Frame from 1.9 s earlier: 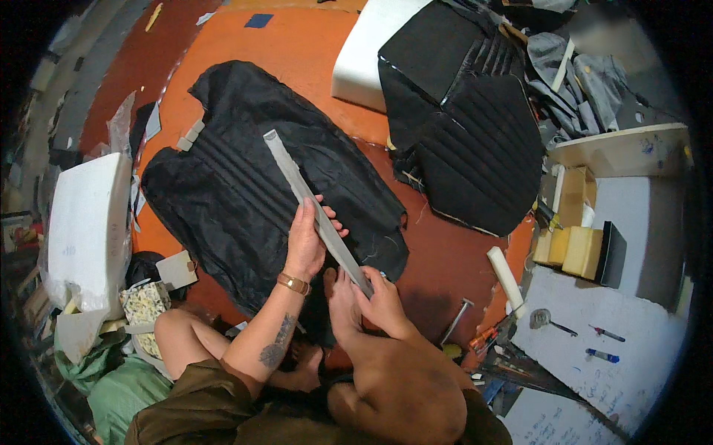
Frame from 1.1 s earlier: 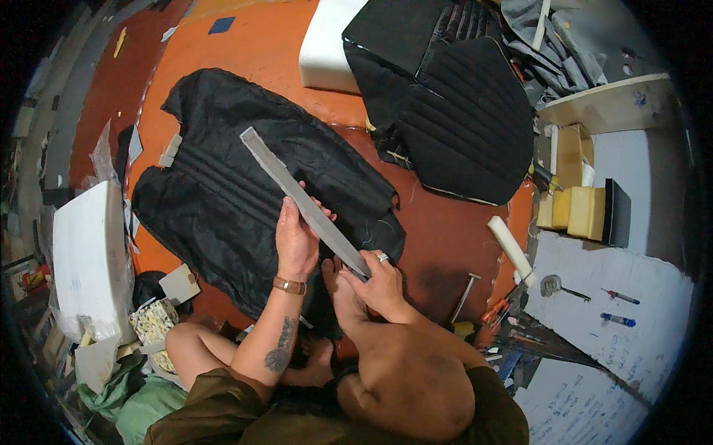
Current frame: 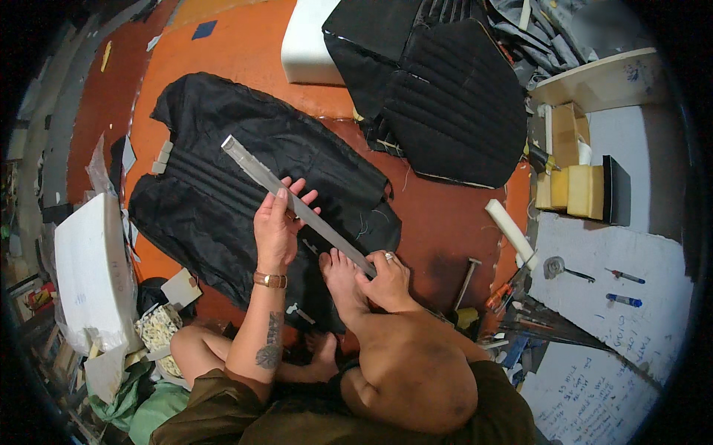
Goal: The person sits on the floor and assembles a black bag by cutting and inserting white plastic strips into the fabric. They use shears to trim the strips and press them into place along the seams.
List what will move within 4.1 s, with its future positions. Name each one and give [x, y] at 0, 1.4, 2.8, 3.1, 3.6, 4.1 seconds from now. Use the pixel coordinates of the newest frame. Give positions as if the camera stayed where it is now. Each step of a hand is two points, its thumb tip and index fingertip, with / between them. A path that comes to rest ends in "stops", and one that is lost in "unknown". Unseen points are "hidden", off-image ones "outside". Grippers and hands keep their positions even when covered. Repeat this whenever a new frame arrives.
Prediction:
long flat metal strip: [299, 208] [365, 183] [360, 234] [358, 234] [355, 234] [352, 233]
long gray foam strip: [325, 230] [395, 218] [401, 251] [401, 252] [397, 253] [393, 254]
left hand: [282, 189]/[291, 179] [331, 306]/[327, 296] [294, 210]/[289, 204] [290, 208]/[287, 207] [287, 209]/[285, 207] [289, 215]/[285, 209]
right hand: [359, 272]/[369, 260] [406, 233]/[407, 250] [405, 253]/[417, 261] [404, 251]/[416, 257] [395, 252]/[407, 261] [395, 255]/[405, 263]

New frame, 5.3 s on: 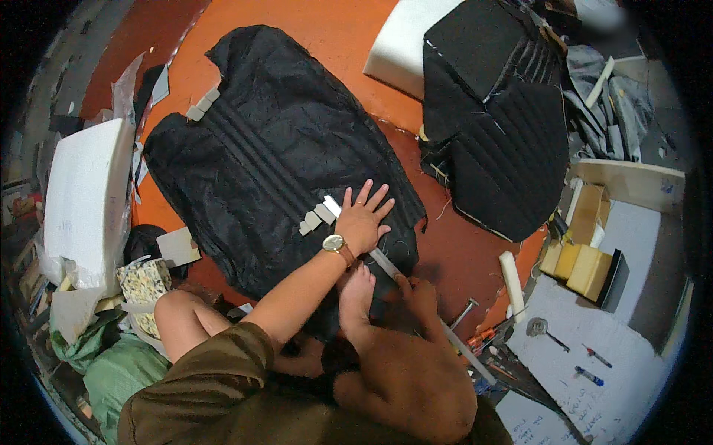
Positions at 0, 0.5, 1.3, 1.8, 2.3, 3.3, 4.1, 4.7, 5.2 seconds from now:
long flat metal strip: [379, 258] [384, 254] [375, 253] [345, 217] [341, 212] [365, 248] [367, 243] [342, 214] [343, 217]
long gray foam strip: [393, 273] [393, 262] [390, 267] [383, 261] [368, 252] [372, 254] [371, 246] [348, 221] [347, 222]
left hand: [387, 228]/[392, 200] [391, 226]/[394, 205] [393, 232]/[395, 209] [398, 232]/[398, 213] [399, 214]/[400, 214] [351, 245]/[361, 236] [387, 217]/[390, 200] [358, 147]/[358, 137] [232, 80]/[230, 92]
right hand: [399, 275]/[404, 288] [391, 260]/[399, 274] [399, 277]/[402, 291] [383, 262]/[390, 266] [362, 255]/[368, 245] [378, 262]/[379, 264] [375, 248]/[373, 253] [353, 225]/[355, 231] [354, 227]/[356, 234]

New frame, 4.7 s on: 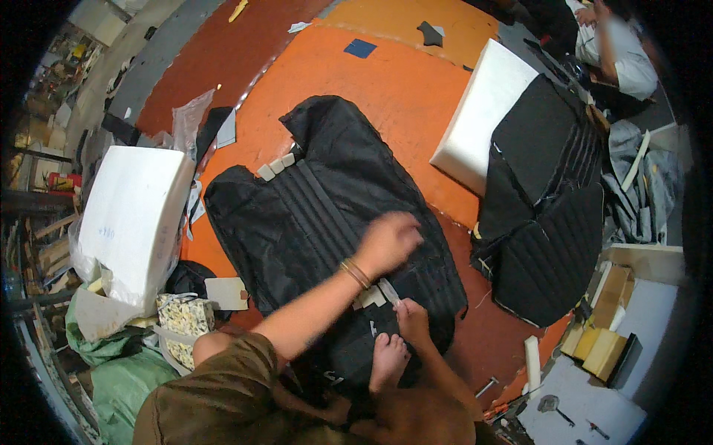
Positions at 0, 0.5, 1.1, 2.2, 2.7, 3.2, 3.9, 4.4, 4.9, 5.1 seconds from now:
long flat metal strip: [388, 290] [389, 294] [399, 301] [400, 307] [389, 295] [388, 296] [399, 307] [392, 300] stops
left hand: [415, 237]/[415, 225] [296, 143]/[293, 154] [420, 283]/[428, 244] unknown
right hand: [397, 303]/[397, 306] [398, 304]/[398, 310] [400, 302]/[401, 308] [404, 307]/[405, 316] [401, 310]/[401, 314] [401, 313]/[401, 313] [400, 304]/[402, 312] [396, 307]/[399, 308] [402, 329]/[416, 320] [403, 328]/[417, 327]

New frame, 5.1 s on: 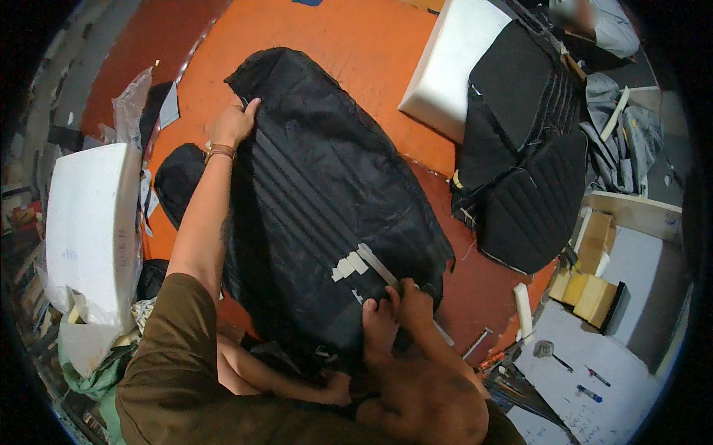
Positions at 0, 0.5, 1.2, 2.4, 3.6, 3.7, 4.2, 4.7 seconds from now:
long gray foam strip: [382, 270] [381, 270] [387, 277] [432, 321] hidden hidden hidden hidden
left hand: [258, 100]/[239, 111] [254, 102]/[241, 120] [252, 102]/[241, 120] [236, 118]/[230, 116] [376, 268]/[384, 251] [362, 266]/[370, 250] [238, 121]/[232, 111] [238, 130]/[234, 124]
right hand: [388, 289]/[402, 286] [388, 290]/[403, 292] [400, 302]/[415, 304] [398, 303]/[403, 299] [383, 284]/[388, 284] [385, 282]/[385, 286] [387, 279]/[386, 279] [394, 280]/[399, 274]

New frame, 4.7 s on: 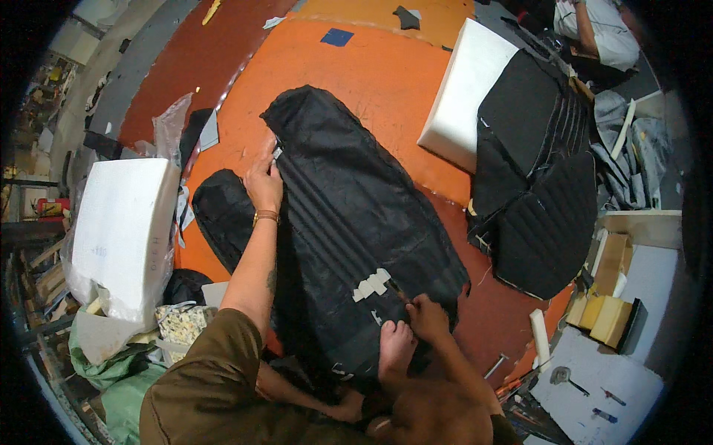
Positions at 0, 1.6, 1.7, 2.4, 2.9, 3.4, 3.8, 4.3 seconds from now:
left hand: [274, 159]/[270, 153] [276, 160]/[275, 163] [276, 161]/[275, 163] [278, 150]/[272, 151] [287, 153]/[274, 143] [282, 152]/[273, 144] stops
right hand: [413, 305]/[418, 300] [404, 308]/[402, 290] stops

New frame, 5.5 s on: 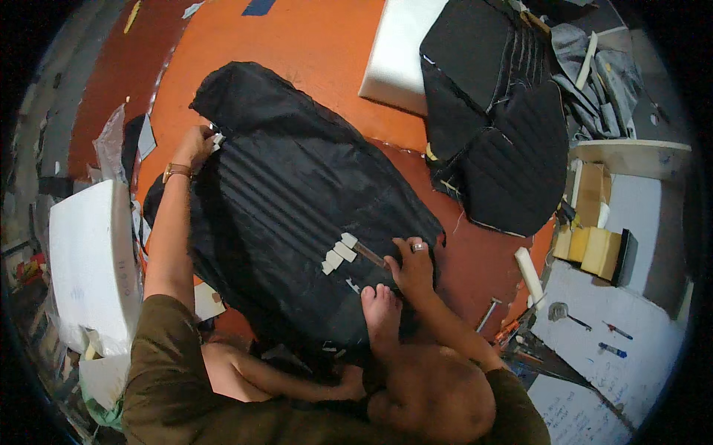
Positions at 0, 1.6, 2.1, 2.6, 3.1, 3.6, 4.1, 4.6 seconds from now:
long flat metal strip: [367, 254] [88, 118] [98, 312] [205, 422] outside outside outside outside
right hand: [389, 258]/[396, 239] [390, 257]/[408, 241] [397, 269]/[409, 254] outside outside unknown

